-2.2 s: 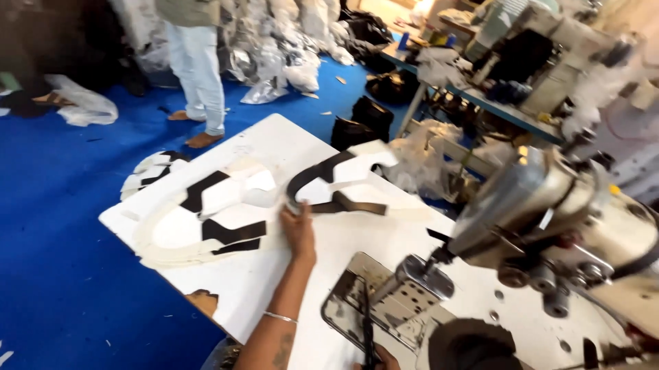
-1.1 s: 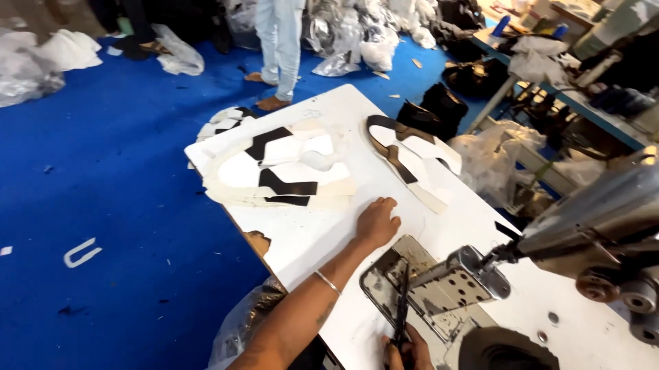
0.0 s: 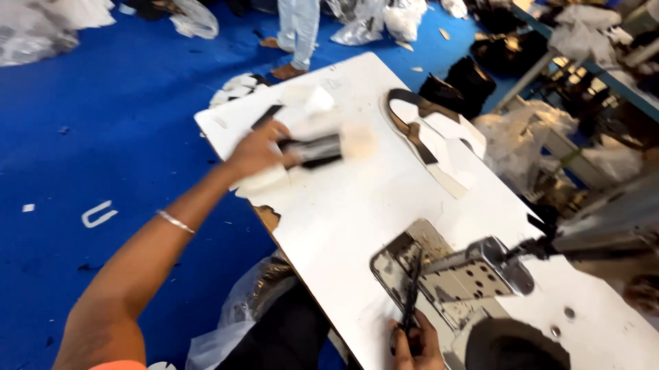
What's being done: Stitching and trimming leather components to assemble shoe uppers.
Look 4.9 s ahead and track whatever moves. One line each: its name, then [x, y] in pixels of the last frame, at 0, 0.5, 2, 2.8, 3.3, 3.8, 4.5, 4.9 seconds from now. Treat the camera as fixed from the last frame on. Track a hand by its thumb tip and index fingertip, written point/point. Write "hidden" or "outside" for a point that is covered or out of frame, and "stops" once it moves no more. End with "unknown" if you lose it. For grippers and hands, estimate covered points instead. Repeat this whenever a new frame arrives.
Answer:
shoe upper with black toe trim: [435, 137] [435, 137] [435, 137] [435, 137] [440, 121] [446, 83] [326, 203] [328, 195]
stack of cream-toed shoe uppers: [297, 139] [249, 89] [305, 68] [309, 156] [294, 135] stops
black-handled scissors: [412, 295] [420, 295] [413, 295] [406, 315] [402, 309] [399, 303] [426, 333] [443, 352]
left hand: [295, 159]/[287, 137] [192, 74]/[237, 64] [296, 133]/[274, 77] [327, 165]/[318, 146] [398, 116]/[407, 115] [401, 98]/[417, 85] [284, 268]/[291, 254] [299, 250]/[304, 235]
right hand: [395, 327]/[414, 315] [407, 326]/[426, 315] [399, 327]/[419, 314] [395, 348]/[414, 332] unknown

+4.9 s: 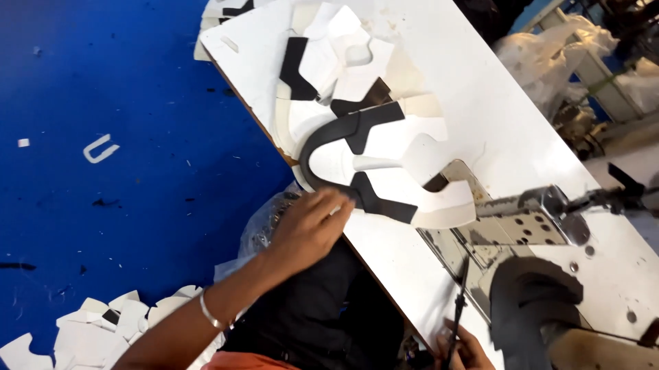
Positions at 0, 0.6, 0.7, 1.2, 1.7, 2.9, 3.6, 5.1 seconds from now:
shoe upper with black toe trim: [379, 164] [376, 174] [375, 174] [370, 174] [368, 174] [371, 181] [372, 186] [379, 190]
black-handled scissors: [459, 303] [369, 311] [365, 302] [362, 291] [363, 280] [372, 294] [373, 301] [370, 296]
left hand: [343, 219]/[350, 205] [354, 227]/[361, 214] [350, 226]/[358, 216] [348, 223]/[354, 218] [348, 224]/[353, 219] [345, 231]/[357, 227] [359, 229]/[347, 230] [359, 234]/[349, 230]
right hand: [444, 343]/[448, 328] [369, 359]/[349, 337] [350, 338]/[342, 322] [345, 323]/[338, 310] [378, 309]/[344, 298] [394, 325]/[356, 320] [401, 329]/[361, 332] [400, 324]/[363, 329]

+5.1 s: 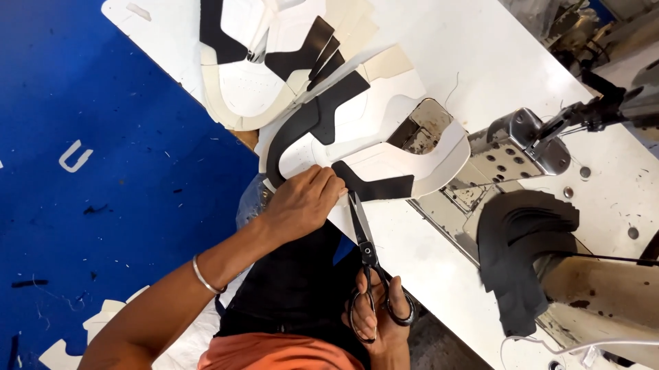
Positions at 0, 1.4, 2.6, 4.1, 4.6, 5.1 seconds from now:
shoe upper with black toe trim: [355, 142] [357, 154] stops
black-handled scissors: [368, 254] [376, 171] [355, 251] [346, 248] [341, 244] [338, 253]
left hand: [344, 193]/[333, 191] [340, 205]/[338, 193] [339, 185]/[331, 183] [332, 179]/[325, 180] stops
right hand: [401, 276]/[365, 287] [356, 197]/[376, 204] [386, 276]/[345, 280] [373, 274]/[337, 276] [362, 270]/[327, 272] [364, 277]/[330, 280]

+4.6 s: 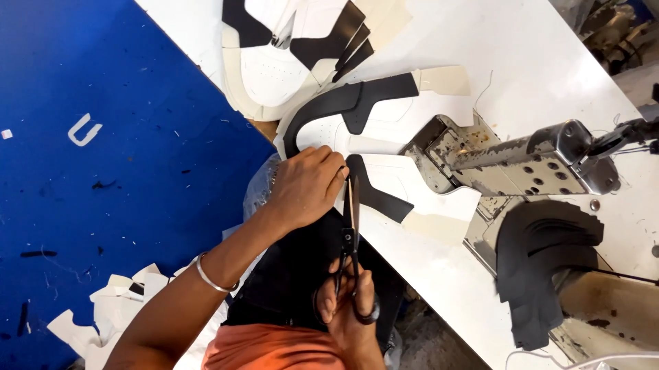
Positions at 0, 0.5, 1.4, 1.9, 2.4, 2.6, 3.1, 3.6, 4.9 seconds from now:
shoe upper with black toe trim: [373, 146] [372, 147] [370, 149] [377, 160] [376, 157] [377, 158] [378, 160] [384, 163] [379, 154]
black-handled scissors: [349, 241] [345, 250] [431, 243] [386, 160] [365, 243] [361, 240] [370, 236] [385, 165] [356, 235]
left hand: [347, 172]/[338, 173] [345, 172]/[335, 173] [342, 178]/[334, 175] [349, 173]/[344, 171] [344, 170]/[337, 168] [342, 170]/[336, 169] [343, 176]/[337, 173] [348, 191]/[346, 182] [343, 174]/[340, 173]
right hand: [369, 269]/[332, 268] [370, 277]/[334, 276] [394, 279]/[404, 273] [361, 189]/[389, 194] [393, 275]/[353, 272] [393, 267]/[350, 269] [378, 268]/[366, 265] [363, 196]/[389, 200] [373, 266]/[346, 266]

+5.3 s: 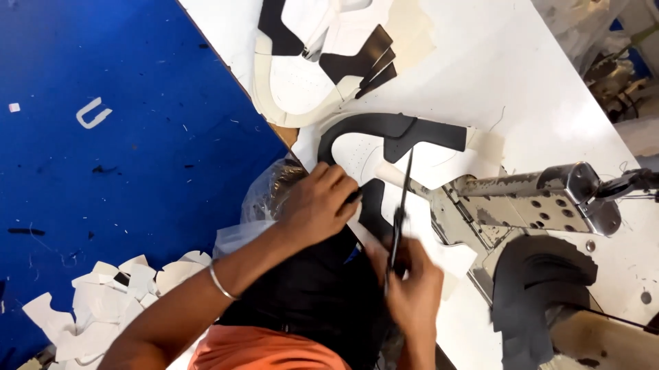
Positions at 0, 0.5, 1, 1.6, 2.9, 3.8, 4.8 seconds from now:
shoe upper with black toe trim: [393, 176] [394, 170] [396, 172] [394, 169] [392, 192] [396, 190] [396, 195]
black-handled scissors: [398, 218] [395, 174] [362, 245] [362, 240] [386, 190] [359, 258] [374, 267]
left hand: [359, 199]/[353, 192] [354, 176]/[348, 176] [353, 174]/[345, 175] [350, 178]/[345, 176] [351, 202]/[343, 200] [350, 188]/[338, 189] [346, 183]/[329, 185]
right hand: [370, 245]/[387, 245] [370, 208]/[384, 218] [389, 279]/[351, 273] [361, 276]/[348, 275] [365, 218]/[382, 223] [382, 285]/[346, 287] [386, 303]/[373, 307]

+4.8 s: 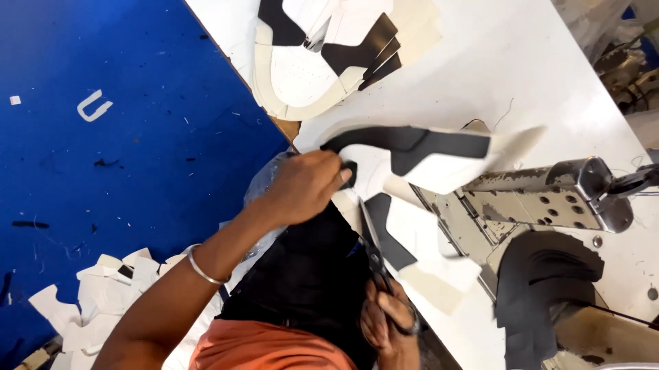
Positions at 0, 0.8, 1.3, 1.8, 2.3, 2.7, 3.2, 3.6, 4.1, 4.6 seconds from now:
shoe upper with black toe trim: [399, 188] [404, 170] [400, 164] [401, 167] [401, 173] [404, 168] [404, 165] [404, 167] [399, 170] [404, 166]
black-handled scissors: [376, 261] [404, 169] [363, 241] [361, 229] [386, 165] [395, 180] [355, 221] [421, 217] [380, 166] [410, 215]
left hand: [349, 175]/[332, 177] [356, 156]/[348, 153] [355, 157]/[348, 156] [356, 161]/[350, 157] [351, 172]/[345, 168] [348, 159]/[330, 156] [348, 156]/[329, 158] [349, 162]/[335, 157] [354, 159]/[339, 152] [354, 174]/[349, 159]
right hand: [388, 298]/[375, 301] [377, 196]/[399, 210] [392, 278]/[348, 273] [371, 262]/[358, 260] [367, 196]/[386, 195] [370, 215]/[377, 219] [382, 252]/[341, 250] [385, 248]/[389, 248] [365, 197]/[377, 196] [380, 245]/[384, 248]

